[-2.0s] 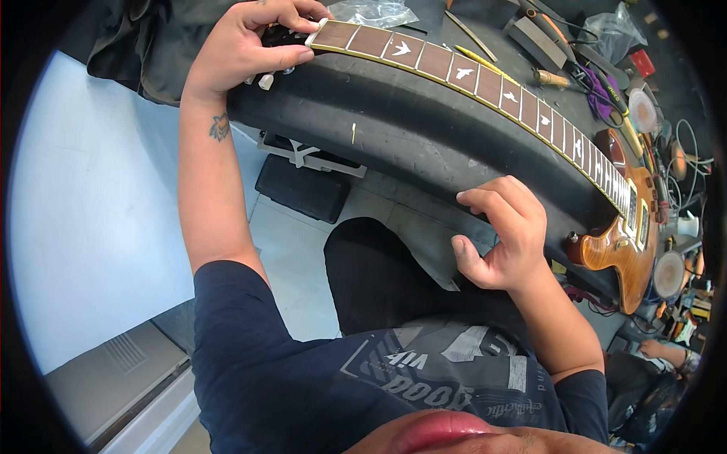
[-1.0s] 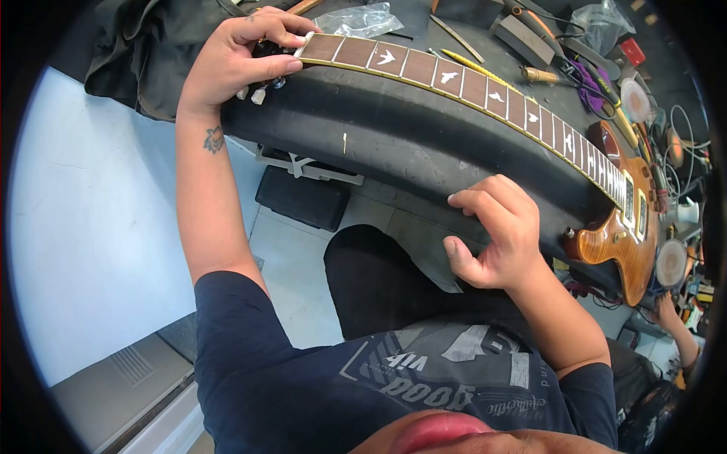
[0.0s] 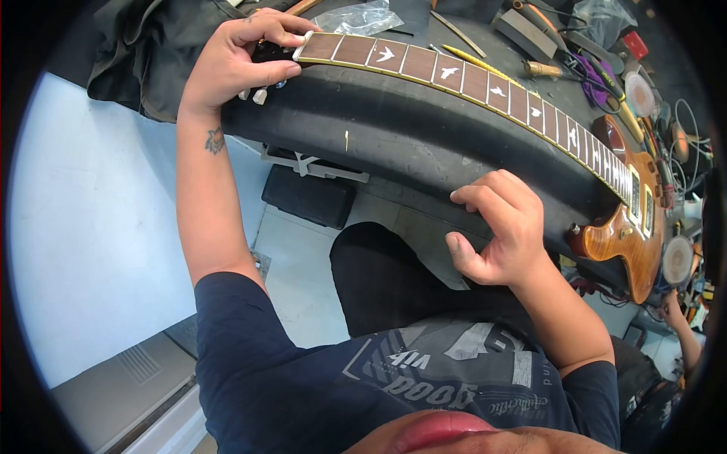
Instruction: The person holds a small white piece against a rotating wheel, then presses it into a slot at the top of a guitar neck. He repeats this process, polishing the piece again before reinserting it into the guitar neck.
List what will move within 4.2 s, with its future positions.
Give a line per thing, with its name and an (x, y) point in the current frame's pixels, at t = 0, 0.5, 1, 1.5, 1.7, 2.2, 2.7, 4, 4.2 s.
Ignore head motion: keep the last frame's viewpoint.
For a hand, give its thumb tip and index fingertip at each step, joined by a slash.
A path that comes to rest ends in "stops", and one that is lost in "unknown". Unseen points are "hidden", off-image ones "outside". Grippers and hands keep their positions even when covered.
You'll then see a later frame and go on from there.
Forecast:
small white guitar nut: (302, 45) (303, 44) (304, 44) (306, 41) (304, 46) (333, 88) (601, 373) (675, 256) (672, 259)
left hand: (289, 68)/(301, 48) (292, 64)/(301, 48) (291, 65)/(303, 45) (294, 61)/(292, 45) (286, 67)/(288, 48) (278, 168)/(313, 73) (585, 374)/(592, 369) (676, 260)/(674, 256) (673, 260)/(672, 256)
right hand: (456, 236)/(468, 204) (457, 237)/(469, 205) (456, 235)/(468, 206) (461, 242)/(479, 209) (464, 246)/(488, 220) (499, 256)/(501, 226) (601, 372)/(619, 375) (666, 293)/(669, 289) (667, 292)/(668, 290)

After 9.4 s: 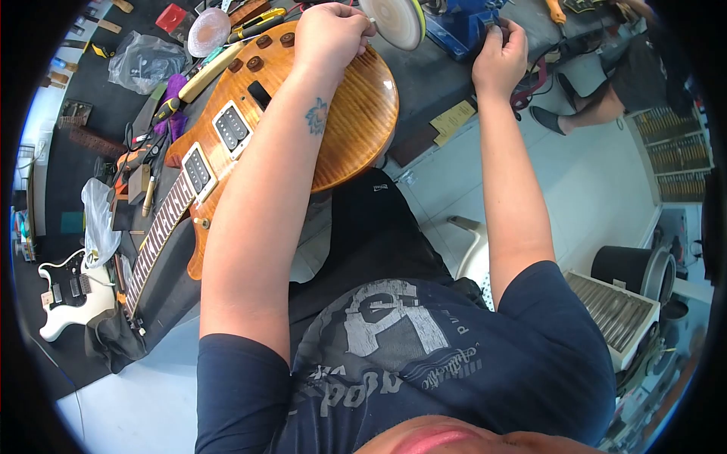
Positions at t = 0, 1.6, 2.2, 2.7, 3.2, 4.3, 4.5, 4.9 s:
small white guitar nut: (371, 20) (375, 24) (373, 20) (372, 19) (371, 17) (376, 22) (381, 32) (338, 176)
left hand: (367, 24)/(370, 25) (370, 27)/(374, 28) (370, 23)/(372, 25) (369, 19)/(371, 25) (368, 17)/(370, 24) (373, 26)/(373, 27) (377, 31)/(376, 35) (327, 181)/(330, 172)

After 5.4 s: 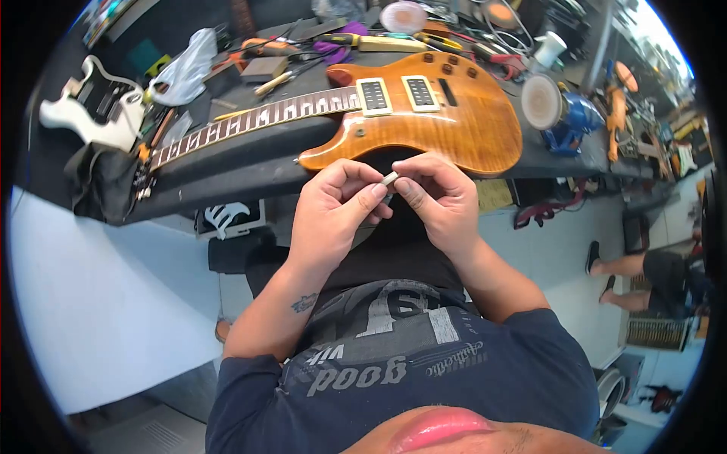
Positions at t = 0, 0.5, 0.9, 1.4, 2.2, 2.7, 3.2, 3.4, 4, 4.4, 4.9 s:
small white guitar nut: (389, 179) (281, 209) (168, 188) (145, 166) (149, 164) stops
left hand: (382, 185)/(380, 180) (282, 237)/(275, 205) (176, 202)/(168, 189) (145, 175)/(142, 161) (150, 176)/(148, 166) stops
right hand: (399, 188)/(397, 169) (294, 193)/(287, 180) (239, 202)/(240, 193) (223, 211)/(220, 199) (220, 212)/(220, 196) (217, 213)/(219, 196) stops

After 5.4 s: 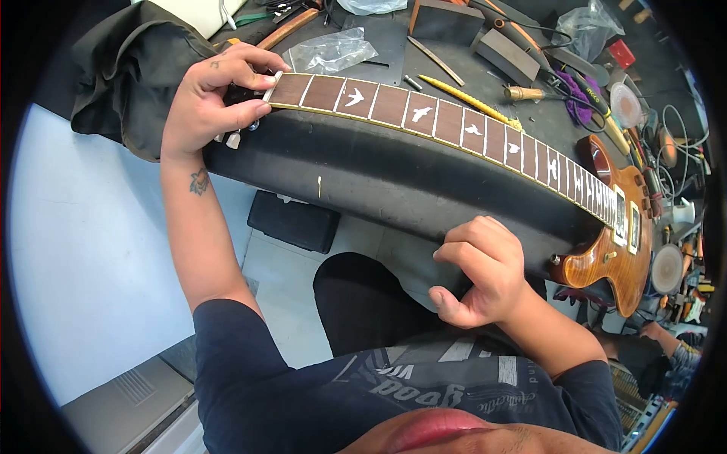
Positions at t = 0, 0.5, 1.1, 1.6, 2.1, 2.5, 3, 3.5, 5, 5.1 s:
small white guitar nut: (273, 86) (272, 88) (272, 88) (270, 88) (260, 102) (260, 105) (256, 105) (259, 102) (266, 91) (265, 94)
right hand: (435, 288)/(450, 259) (434, 287)/(450, 260) (432, 286)/(449, 259) (428, 285)/(444, 256) (416, 283)/(436, 254) (410, 281)/(434, 252) (411, 281)/(433, 252) (411, 281)/(433, 252) (416, 281)/(433, 256) (418, 280)/(435, 255)

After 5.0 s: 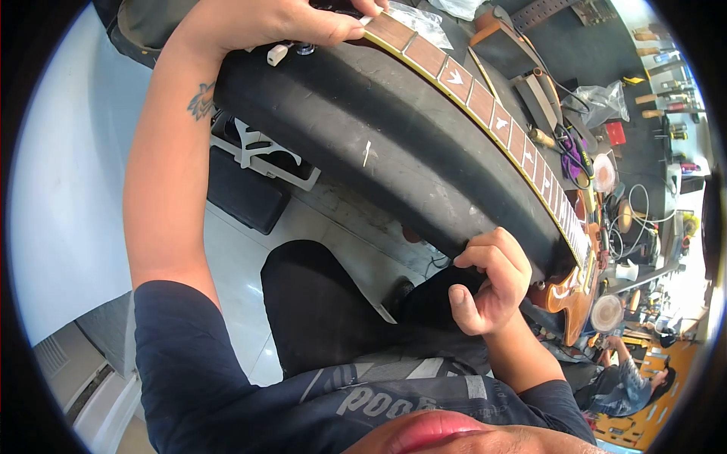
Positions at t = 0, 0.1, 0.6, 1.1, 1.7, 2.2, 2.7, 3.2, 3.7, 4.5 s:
left hand: (347, 36)/(361, 17) (353, 39)/(369, 15) (350, 43)/(362, 14) (352, 44)/(370, 21) (346, 35)/(384, 21) (359, 44)/(377, 21) (358, 39)/(375, 18) (355, 40)/(370, 22) (356, 46)/(367, 19) (351, 36)/(379, 22)

